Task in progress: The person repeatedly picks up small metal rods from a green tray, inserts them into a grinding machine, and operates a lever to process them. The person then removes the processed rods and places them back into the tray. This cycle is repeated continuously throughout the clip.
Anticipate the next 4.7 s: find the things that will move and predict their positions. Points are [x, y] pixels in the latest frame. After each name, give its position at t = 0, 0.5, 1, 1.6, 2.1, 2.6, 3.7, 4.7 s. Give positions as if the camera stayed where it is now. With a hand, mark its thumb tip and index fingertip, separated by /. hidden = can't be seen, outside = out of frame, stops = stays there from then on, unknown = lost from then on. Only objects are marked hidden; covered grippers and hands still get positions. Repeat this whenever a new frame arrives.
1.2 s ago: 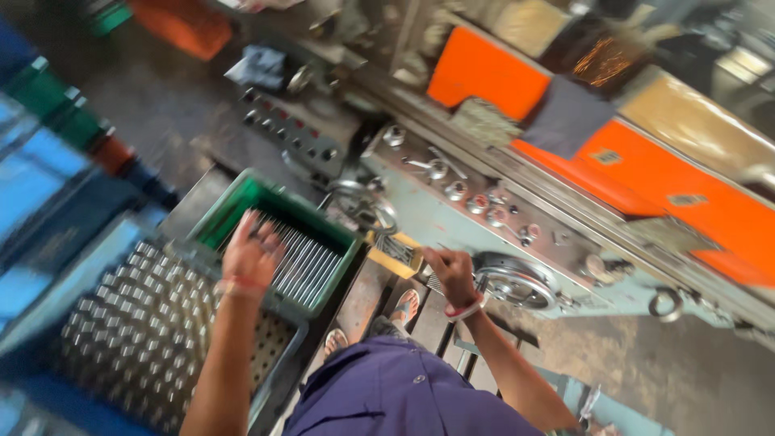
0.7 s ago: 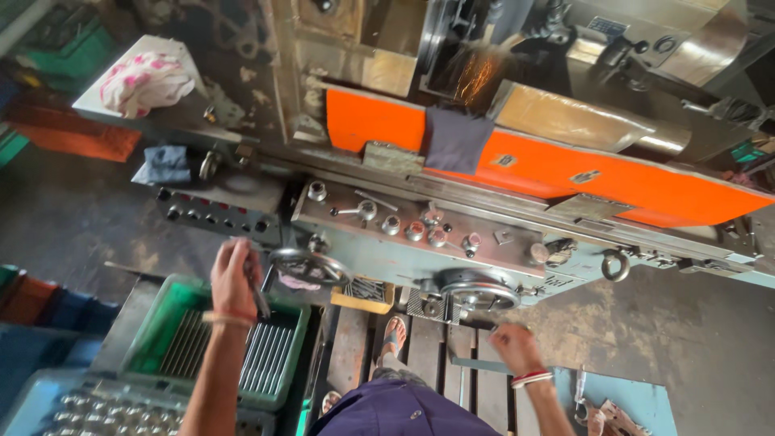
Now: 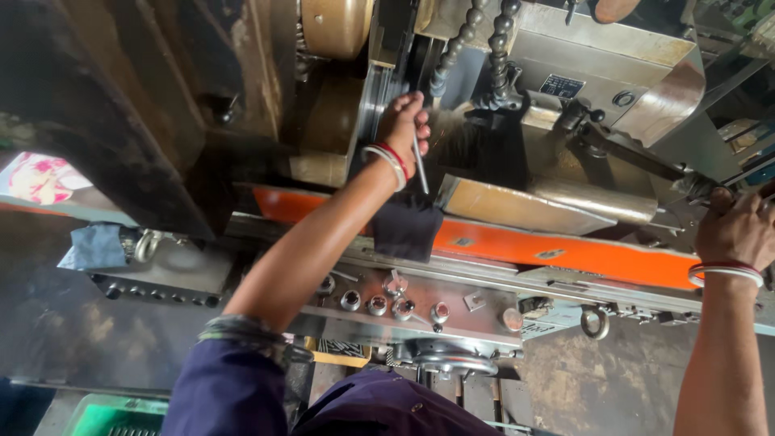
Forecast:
metal rod with clamp: [419, 160] hidden hidden hidden hidden [453, 186] [454, 154] [450, 155]
long metal machine lever: [639, 157] [645, 165] [648, 165] [647, 163] [646, 162] [648, 165] stops
left hand: [422, 97]/[422, 94] [468, 142]/[466, 143] [468, 158]/[468, 157] [463, 166]/[466, 168] [452, 111]/[452, 112] [451, 151]/[443, 155] [439, 92]/[446, 103] [441, 94]/[444, 104]
right hand: [723, 195]/[739, 205] [730, 172]/[738, 200] [734, 173]/[727, 189] [733, 170]/[728, 186] [732, 171]/[724, 179] [716, 185]/[717, 181] [739, 198]/[733, 201] [744, 197]/[741, 206]

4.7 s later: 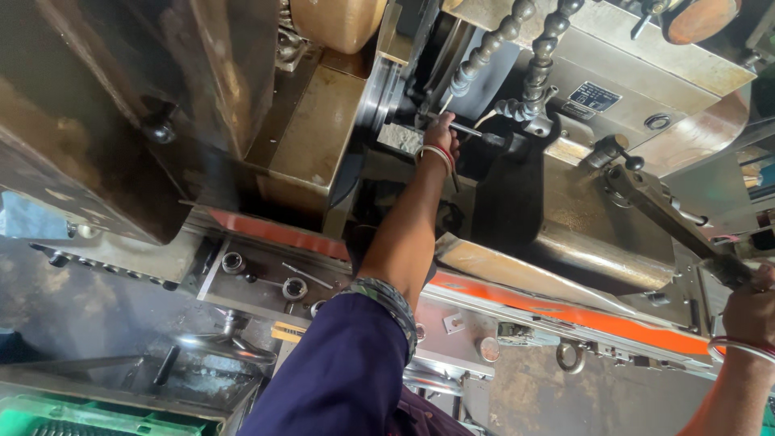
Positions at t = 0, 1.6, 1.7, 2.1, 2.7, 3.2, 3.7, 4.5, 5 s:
metal rod with clamp: [454, 177] hidden hidden [449, 126] [459, 129] [459, 129] [459, 129] hidden hidden
metal rod with clamp: [461, 128] [436, 146] [442, 149] [437, 135] [434, 133] [461, 160] [133, 227] [23, 434] outside
long metal machine lever: [670, 220] hidden [677, 218] [680, 222] [665, 225] [645, 209] hidden hidden hidden
thin metal hex key: hidden hidden hidden hidden hidden hidden hidden [62, 412] outside
left hand: [455, 97]/[457, 109] [434, 118]/[440, 120] [433, 115]/[436, 116] [427, 101]/[428, 98] [424, 99]/[424, 96] [471, 119]/[465, 88] [149, 230]/[142, 220] outside/[23, 426] outside

